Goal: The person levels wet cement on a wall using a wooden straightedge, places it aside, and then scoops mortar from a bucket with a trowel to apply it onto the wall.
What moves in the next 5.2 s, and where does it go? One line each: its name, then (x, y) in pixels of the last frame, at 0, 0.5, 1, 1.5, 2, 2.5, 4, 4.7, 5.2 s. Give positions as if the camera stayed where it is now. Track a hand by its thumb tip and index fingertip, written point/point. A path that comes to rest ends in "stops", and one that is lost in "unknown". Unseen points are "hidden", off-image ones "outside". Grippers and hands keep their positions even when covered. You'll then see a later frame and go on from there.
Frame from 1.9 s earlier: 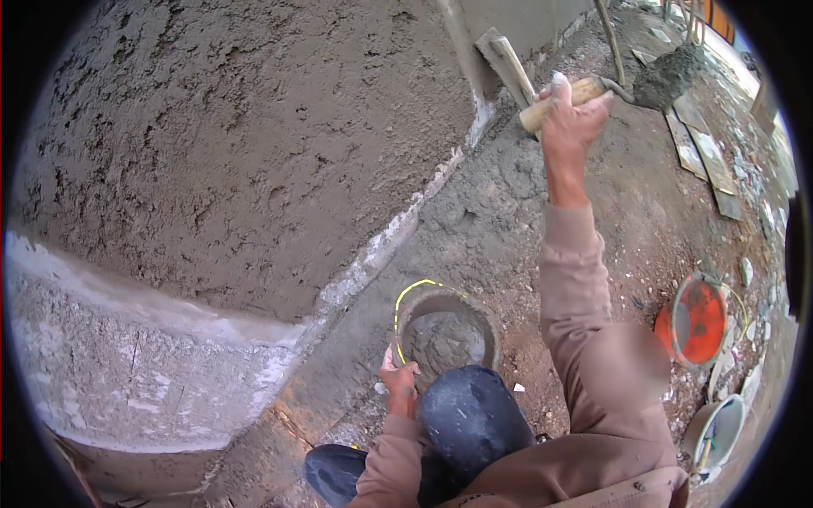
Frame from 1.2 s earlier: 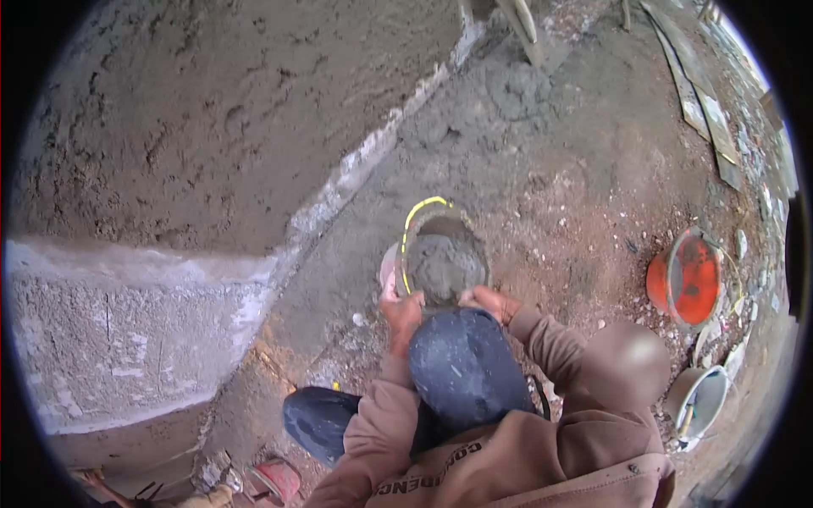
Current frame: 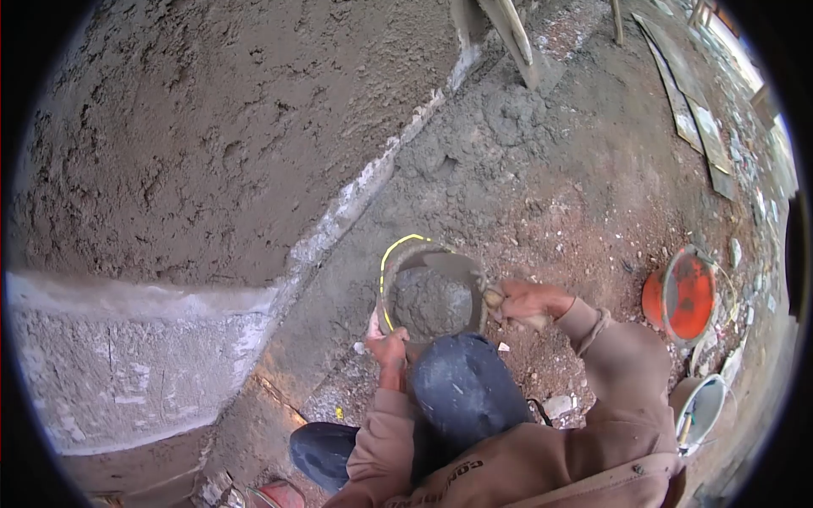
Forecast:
wooden-handled trowel: (480, 284) (470, 326) (615, 125) (470, 318) (474, 326) (469, 169) (368, 221) (459, 349) (518, 254)
mortar-coated bucket with yellow handle: (432, 295) (429, 303) (424, 304) (424, 308) (412, 317) (389, 321) (402, 326) stops
left hand: (404, 330)/(383, 302) (406, 336)/(384, 307) (397, 335)/(378, 306) (407, 340)/(390, 310) (387, 350)/(364, 326) (369, 359)/(348, 338) (380, 359)/(360, 338) stops
right hand: (493, 302)/(493, 304) (489, 344)/(479, 343) (512, 88)/(541, 86) (475, 342)/(472, 340) (495, 348)/(480, 339) (400, 180)/(420, 167) (387, 258)/(399, 243) (480, 360)/(467, 361) (413, 258)/(443, 235)

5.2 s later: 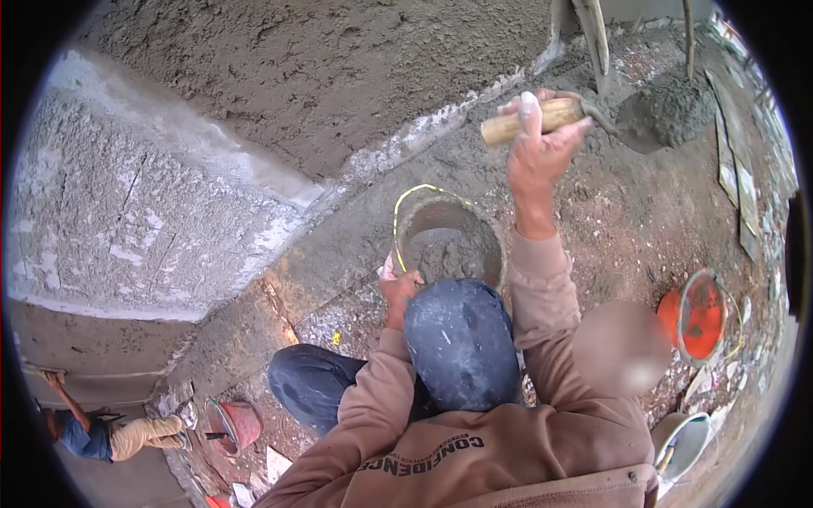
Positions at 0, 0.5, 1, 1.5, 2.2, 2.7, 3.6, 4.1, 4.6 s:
wooden-handled trowel: (600, 119) (474, 235) (495, 254) (570, 61) (498, 293) (559, 181) (485, 279) (556, 199) (611, 26)
mortar-coated bucket with yellow handle: (450, 246) (444, 241) (452, 240) (444, 239) (465, 248) (446, 249) (469, 250) (463, 248) (440, 241)
left hand: (418, 274)/(401, 247) (424, 271)/(407, 244) (428, 270)/(412, 241) (425, 272)/(410, 244) (440, 276)/(428, 243) (413, 279)/(395, 251) (456, 279)/(448, 247) (430, 268)/(415, 240) (403, 260)/(389, 229)
right hand: (524, 101)/(547, 96) (480, 262)/(479, 257) (516, 276)/(501, 270) (497, 45)/(521, 45) (497, 296)/(490, 299) (507, 180)/(518, 176) (488, 292)/(487, 295) (569, 245)/(558, 230) (576, 23)/(584, 24)

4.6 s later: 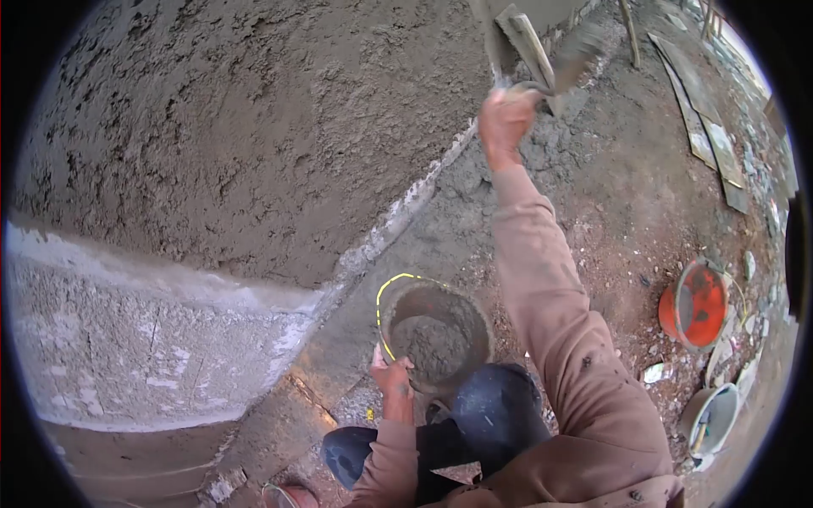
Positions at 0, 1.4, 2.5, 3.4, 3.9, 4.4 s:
wooden-handled trowel: (546, 89) hidden hidden (596, 9) (748, 336) (713, 346)
mortar-coated bucket with yellow handle: (434, 335) (293, 257) (386, 6) (429, 154) (626, 243) (611, 244)
left hand: (407, 360)/(389, 336) (148, 293)/(163, 215) outside (321, 121)/(318, 91) (624, 227)/(605, 194) (607, 239)/(585, 218)
right hand: (510, 100)/(518, 97) outside unknown

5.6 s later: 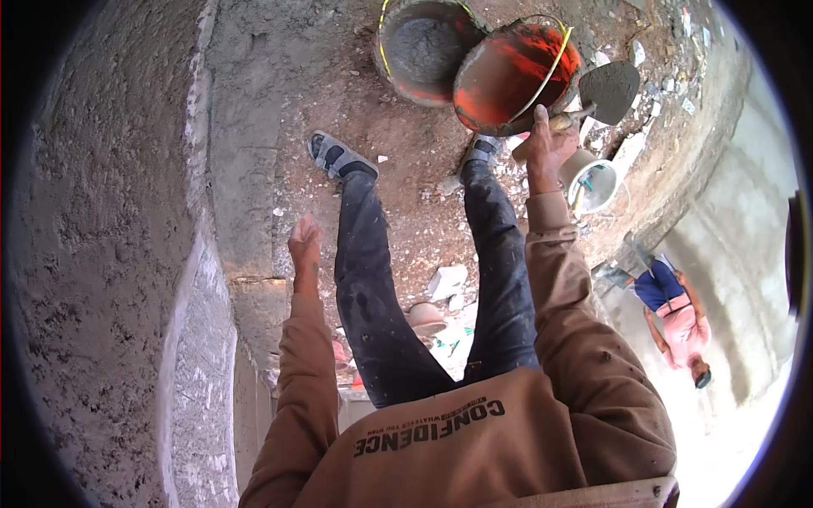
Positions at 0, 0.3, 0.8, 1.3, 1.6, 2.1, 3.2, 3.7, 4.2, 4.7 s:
wooden-handled trowel: (587, 109) (598, 132) (611, 139) (470, 33) (469, 69) (527, 113) (524, 470) (508, 467) (506, 459) (489, 474)
mortar-coated bucket with yellow handle: (428, 48) (428, 48) (428, 48) (451, 57) (462, 57) (522, 110) (514, 483) (491, 481) (493, 467) (492, 471)
orange bucket: (514, 79) (527, 85) (590, 58) stops
left hand: (317, 227)/(302, 215) (314, 223)/(301, 210) (386, 99)/(364, 93) (428, 55)/(420, 43) (441, 57)/(434, 47) (521, 166)/(511, 171) (507, 504)/outside (492, 498)/(474, 502) (495, 484)/(485, 490) (490, 490)/(477, 492)
right hand: (541, 108)/(559, 105) (569, 119)/(572, 123) (609, 127)/(602, 126) (479, 49)/(479, 39) (475, 89)/(473, 80) (530, 134)/(527, 133) (533, 473)/(540, 452) (520, 466)/(530, 456) (520, 462)/(520, 449) (507, 472)/(510, 458)

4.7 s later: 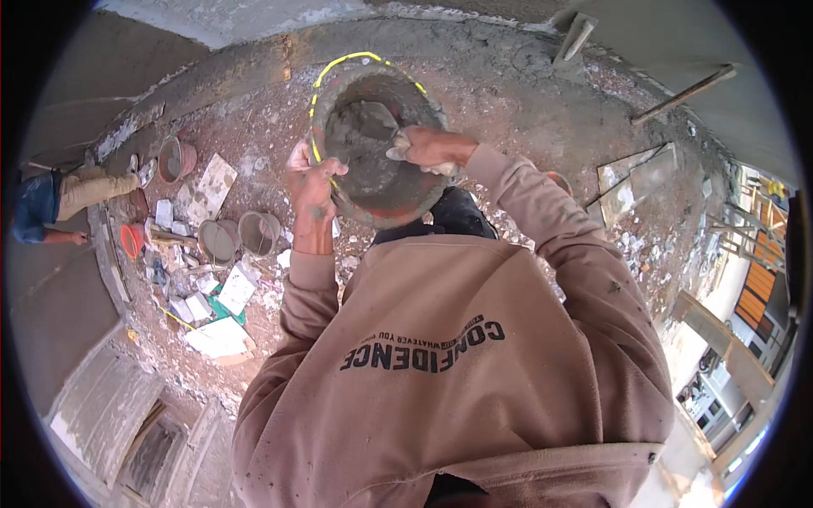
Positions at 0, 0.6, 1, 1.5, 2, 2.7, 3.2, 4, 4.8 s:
wooden-handled trowel: (387, 131) (396, 149) (408, 133) (386, 146) (434, 80) (510, 23) outside outside outside
mortar-coated bucket with yellow handle: (381, 142) (391, 131) (385, 131) (368, 134) (429, 64) (495, 4) outside outside outside
left hand: (337, 159)/(325, 140) (352, 149)/(339, 118) (356, 152)/(345, 129) (348, 142)/(331, 137) (396, 64)/(382, 54) outside outside outside outside
right hand: (391, 161)/(405, 160) (424, 161)/(424, 158) (419, 146)/(427, 140) (389, 159)/(393, 148) (443, 97)/(450, 106) (515, 37)/(513, 43) outside outside outside

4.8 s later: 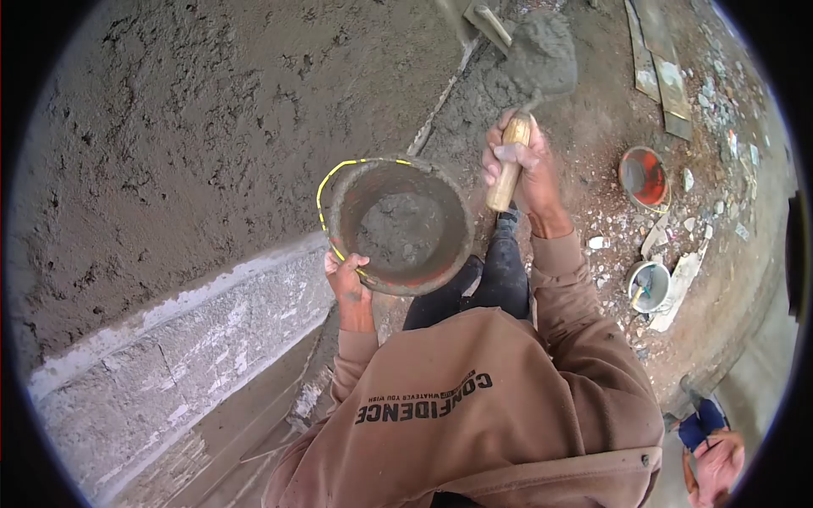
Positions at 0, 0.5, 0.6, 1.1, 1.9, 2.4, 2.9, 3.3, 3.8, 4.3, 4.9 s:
wooden-handled trowel: (530, 102) (392, 126) (406, 177) (454, 218) (421, 101) (509, 248) (576, 63) (426, 3) (533, 124) (644, 68) outside
mortar-coated bucket with yellow handle: (400, 225) (378, 245) (382, 246) (422, 211) (402, 230) (489, 233) (505, 207) (485, 201) (565, 144) (650, 102) (654, 86)
left hand: (361, 261)/(342, 246) (348, 278)/(330, 271) (354, 277)/(337, 271) (386, 238)/(371, 227) (382, 273)/(359, 269) (469, 270)/(450, 258) (480, 251)/(457, 254) (489, 249)/(451, 253) (584, 184)/(590, 193) (668, 138)/(670, 147) (687, 104)/(692, 116)
right hand: (502, 149)/(504, 127) (410, 165)/(409, 146) (430, 212)/(425, 199) (477, 242)/(466, 238) (440, 134)/(436, 122) (526, 253)/(519, 255) (546, 88)/(551, 79) (421, 36)/(424, 28) (566, 122)/(554, 121) (656, 52)/(633, 50) outside

